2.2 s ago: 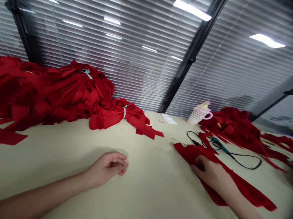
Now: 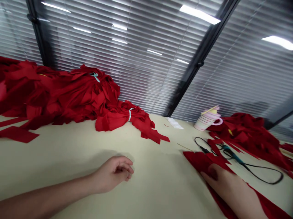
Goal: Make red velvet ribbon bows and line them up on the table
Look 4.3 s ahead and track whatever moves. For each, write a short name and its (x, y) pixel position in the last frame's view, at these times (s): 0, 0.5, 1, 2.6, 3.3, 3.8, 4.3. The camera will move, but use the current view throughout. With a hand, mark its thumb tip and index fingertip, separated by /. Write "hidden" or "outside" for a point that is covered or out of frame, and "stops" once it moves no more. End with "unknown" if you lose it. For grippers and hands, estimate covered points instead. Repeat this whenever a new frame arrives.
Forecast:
red velvet ribbon strip: hidden hidden hidden (161, 119) (137, 119) (139, 115) (151, 104)
left hand: (132, 175)/(132, 167) (132, 128)/(132, 123) (132, 118)/(132, 113) (152, 127)/(153, 119) (123, 111)/(122, 112) (123, 106)/(123, 103) (123, 102)/(122, 103)
right hand: (202, 170)/(211, 178) (136, 124)/(138, 120) (135, 126)/(135, 122) unknown

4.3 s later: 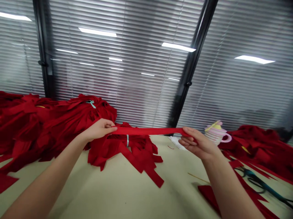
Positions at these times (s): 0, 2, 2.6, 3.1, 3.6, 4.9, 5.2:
red velvet ribbon strip: (147, 131) (129, 217) (128, 218) (121, 215) (121, 186) (114, 204) outside
left hand: (118, 130)/(118, 130) outside outside (105, 207)/(111, 207) (92, 171)/(92, 176) (87, 185)/(86, 187) (67, 199)/(76, 192)
right hand: (182, 127)/(193, 138) outside outside outside/(132, 207) (148, 188)/(150, 200) (140, 209)/(146, 204) outside

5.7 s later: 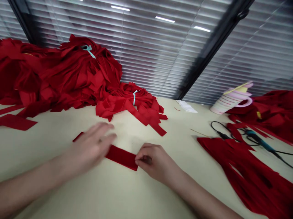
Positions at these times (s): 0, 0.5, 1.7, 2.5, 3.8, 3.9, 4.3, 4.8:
red velvet ribbon strip: (112, 153) (105, 148) (106, 147) (106, 147) (102, 148) (108, 153) (107, 155) (108, 150)
left hand: (104, 144)/(112, 141) (132, 179)/(140, 172) (130, 183)/(140, 169) (131, 184)/(134, 172) (123, 176)/(128, 151) (99, 137)/(105, 135) (73, 143)/(73, 141) (77, 144)/(76, 143)
right hand: (141, 161)/(137, 166) (140, 160)/(134, 162) (141, 141)/(145, 143) (144, 164)/(145, 169) (139, 145)/(142, 149) (134, 139)/(138, 143) (73, 147)/(79, 145) (76, 142)/(78, 142)

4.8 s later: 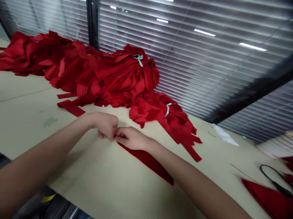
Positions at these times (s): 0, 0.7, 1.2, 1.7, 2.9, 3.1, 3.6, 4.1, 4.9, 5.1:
red velvet ribbon strip: (144, 158) (146, 152) (162, 170) (171, 171) (163, 167) (163, 167) (163, 167) (163, 167) (152, 162) (154, 163)
right hand: (115, 139)/(118, 141) (164, 127)/(163, 133) (257, 173)/(266, 188) (227, 176)/(231, 189) (165, 176)/(164, 168) (166, 175)/(164, 167) (167, 176)/(163, 169) (167, 176)/(164, 172) (166, 170)/(161, 171) (166, 169)/(161, 172)

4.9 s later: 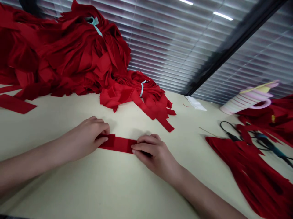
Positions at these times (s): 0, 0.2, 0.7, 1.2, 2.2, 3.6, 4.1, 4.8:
red velvet ribbon strip: (121, 144) (122, 145) (131, 147) (131, 148) (135, 147) stops
left hand: (106, 135)/(105, 139) (108, 133)/(105, 138) (129, 139)/(131, 143) (130, 142)/(130, 149) (134, 150)/(134, 155) (129, 150)/(131, 155) stops
right hand: (135, 148)/(130, 151) (135, 148)/(130, 151) (137, 149)/(136, 154) (137, 149)/(133, 152) (139, 150)/(136, 153) (138, 153)/(134, 148) stops

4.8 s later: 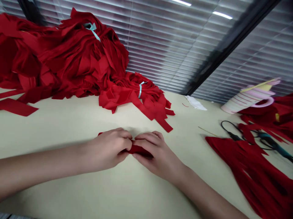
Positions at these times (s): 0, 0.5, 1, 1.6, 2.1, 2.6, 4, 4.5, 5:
red velvet ribbon strip: (133, 148) (133, 147) (133, 147) (125, 149) (101, 148) stops
green plastic bottle wound with thread: hidden hidden hidden hidden outside (17, 90) hidden (47, 103) (50, 107)
left hand: (127, 150)/(128, 155) (126, 150)/(126, 156) (126, 150)/(125, 155) (83, 121)/(86, 116) outside (25, 106)/(55, 95) unknown
right hand: (134, 152)/(132, 147) (135, 152)/(132, 147) (135, 153)/(133, 145) (142, 145)/(140, 135) (146, 140)/(144, 131) (95, 131)/(96, 116) (89, 117)/(91, 126) (90, 120)/(94, 128) (94, 120)/(99, 126)

